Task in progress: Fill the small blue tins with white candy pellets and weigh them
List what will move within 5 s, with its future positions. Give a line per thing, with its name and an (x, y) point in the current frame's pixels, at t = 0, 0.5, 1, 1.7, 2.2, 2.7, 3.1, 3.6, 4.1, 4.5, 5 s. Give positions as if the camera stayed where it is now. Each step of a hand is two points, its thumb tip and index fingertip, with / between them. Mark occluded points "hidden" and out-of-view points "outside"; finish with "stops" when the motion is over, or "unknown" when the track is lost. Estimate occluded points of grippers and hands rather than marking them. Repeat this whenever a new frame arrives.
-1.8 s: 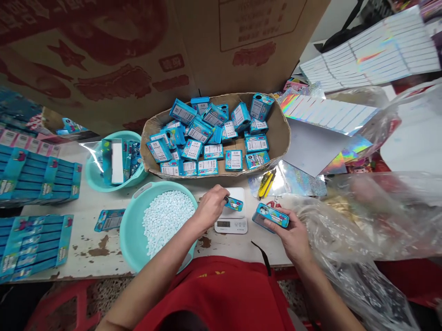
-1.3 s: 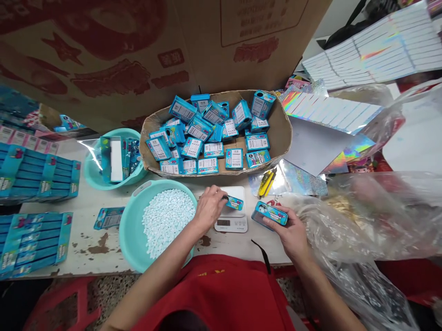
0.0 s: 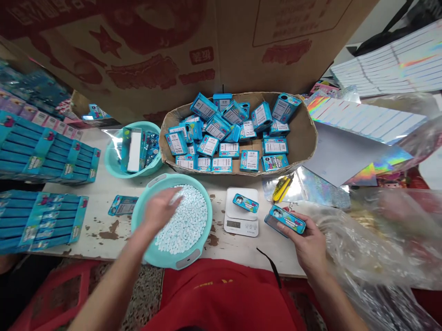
small blue tin: (245, 203) (249, 205) (173, 192) (120, 221) stops
small blue tin: (285, 221) (287, 225) (263, 213) (245, 207) (245, 207) (245, 207) (245, 207) (245, 207) (197, 216) (191, 222) (246, 205)
left hand: (179, 195)/(179, 187) (237, 213)/(254, 189) (167, 201)/(161, 191) (143, 226)/(145, 219) (135, 233)/(136, 231) (108, 231)/(111, 227) (197, 221)/(197, 212) (174, 215)/(176, 220) (149, 202)/(157, 212) (155, 199)/(161, 209) (177, 201)/(171, 194)
right hand: (279, 222)/(288, 214) (281, 225)/(291, 218) (257, 213)/(264, 207) (247, 211)/(262, 195) unknown

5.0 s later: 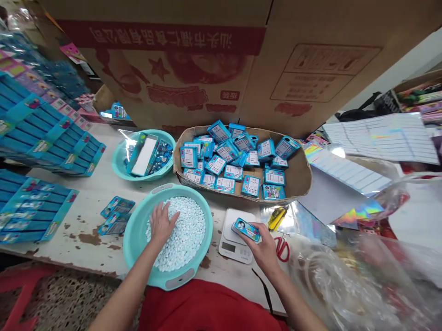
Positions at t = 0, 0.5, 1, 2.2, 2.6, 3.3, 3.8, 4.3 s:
small blue tin: (251, 186) (250, 188) (260, 174) (261, 259) (283, 257) (285, 258) (281, 254) (284, 255)
left hand: (178, 213)/(172, 205) (198, 243)/(198, 238) (179, 231)/(179, 234) (168, 218)/(172, 223) (222, 223)/(221, 225) (239, 223)/(246, 220) (238, 223)/(243, 219) (200, 225)/(200, 221)
right hand: (242, 233)/(246, 228) (245, 179)/(254, 174) (255, 172)/(260, 170) (256, 261)/(256, 227) (285, 253)/(285, 225) (291, 252)/(291, 228) (285, 247)/(287, 226) (287, 247)/(288, 228)

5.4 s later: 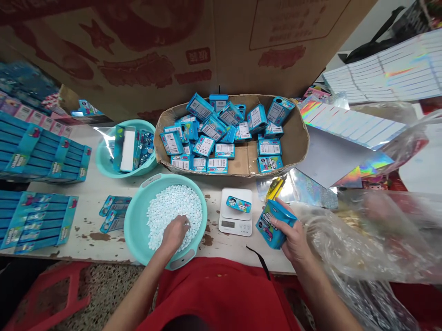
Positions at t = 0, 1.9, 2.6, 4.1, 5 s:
small blue tin: (239, 204) hidden (96, 232) stops
small blue tin: (276, 223) (206, 208) (182, 219) (168, 225) (168, 223)
right hand: (272, 216)/(276, 198) (211, 186)/(199, 196) (178, 217)/(183, 211) (162, 228)/(159, 219) (158, 233)/(158, 221)

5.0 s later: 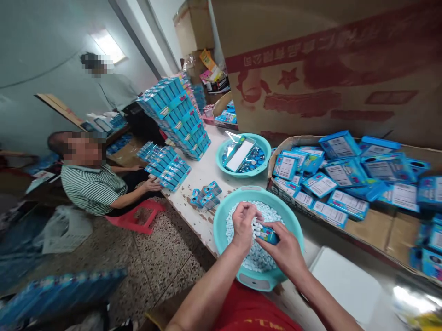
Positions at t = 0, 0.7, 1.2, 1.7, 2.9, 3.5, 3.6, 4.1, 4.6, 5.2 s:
small blue tin: (267, 235) (264, 233) (274, 236) (275, 226) (262, 230) (262, 232) (265, 228) (264, 231) (282, 237) (358, 286)
left hand: (254, 206)/(255, 212) (255, 208)/(257, 214) (252, 225)/(252, 221) unknown
right hand: (256, 237)/(258, 226) (256, 238)/(258, 227) (271, 239)/(274, 228) (270, 230)/(273, 219) (256, 233)/(259, 221) (258, 234)/(260, 221) (257, 234)/(260, 221) (259, 235)/(263, 222) (282, 247)/(286, 232) (364, 275)/(392, 265)

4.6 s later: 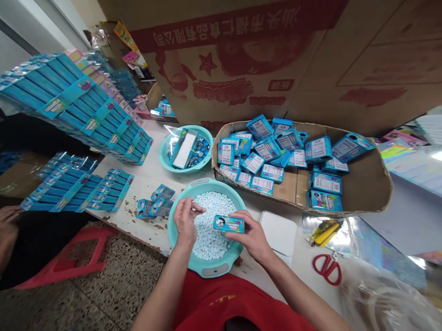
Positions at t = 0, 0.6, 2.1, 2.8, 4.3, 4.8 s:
small blue tin: (229, 224) (285, 235) stops
small blue tin: (253, 163) (253, 163) (224, 225) (217, 229) (224, 215) (218, 226)
left hand: (194, 203)/(197, 202) (235, 235)/(235, 232) (197, 205)/(200, 211) (199, 202)/(201, 208) (217, 233)/(214, 230) (199, 208)/(197, 209)
right hand: (228, 235)/(230, 218) (286, 229)/(298, 214) (221, 230)/(225, 220) (216, 233)/(215, 223) (221, 220)/(224, 211) (216, 232)/(215, 223)

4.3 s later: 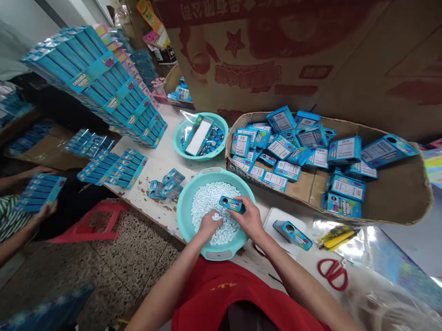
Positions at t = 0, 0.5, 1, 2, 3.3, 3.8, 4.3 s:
small blue tin: (232, 204) (225, 214) (223, 213) (224, 214) (368, 264) (393, 292) (382, 278)
left hand: (222, 221)/(220, 217) (210, 194)/(207, 195) (208, 191)/(203, 190) (207, 186)/(209, 197) (255, 217)/(252, 215) (286, 224)/(294, 227) (287, 223)/(298, 229)
right hand: (229, 209)/(232, 201) (222, 220)/(223, 211) (220, 219)/(221, 209) (219, 219)/(221, 209) (346, 264)/(360, 255) (372, 287)/(380, 281) (362, 273)/(371, 269)

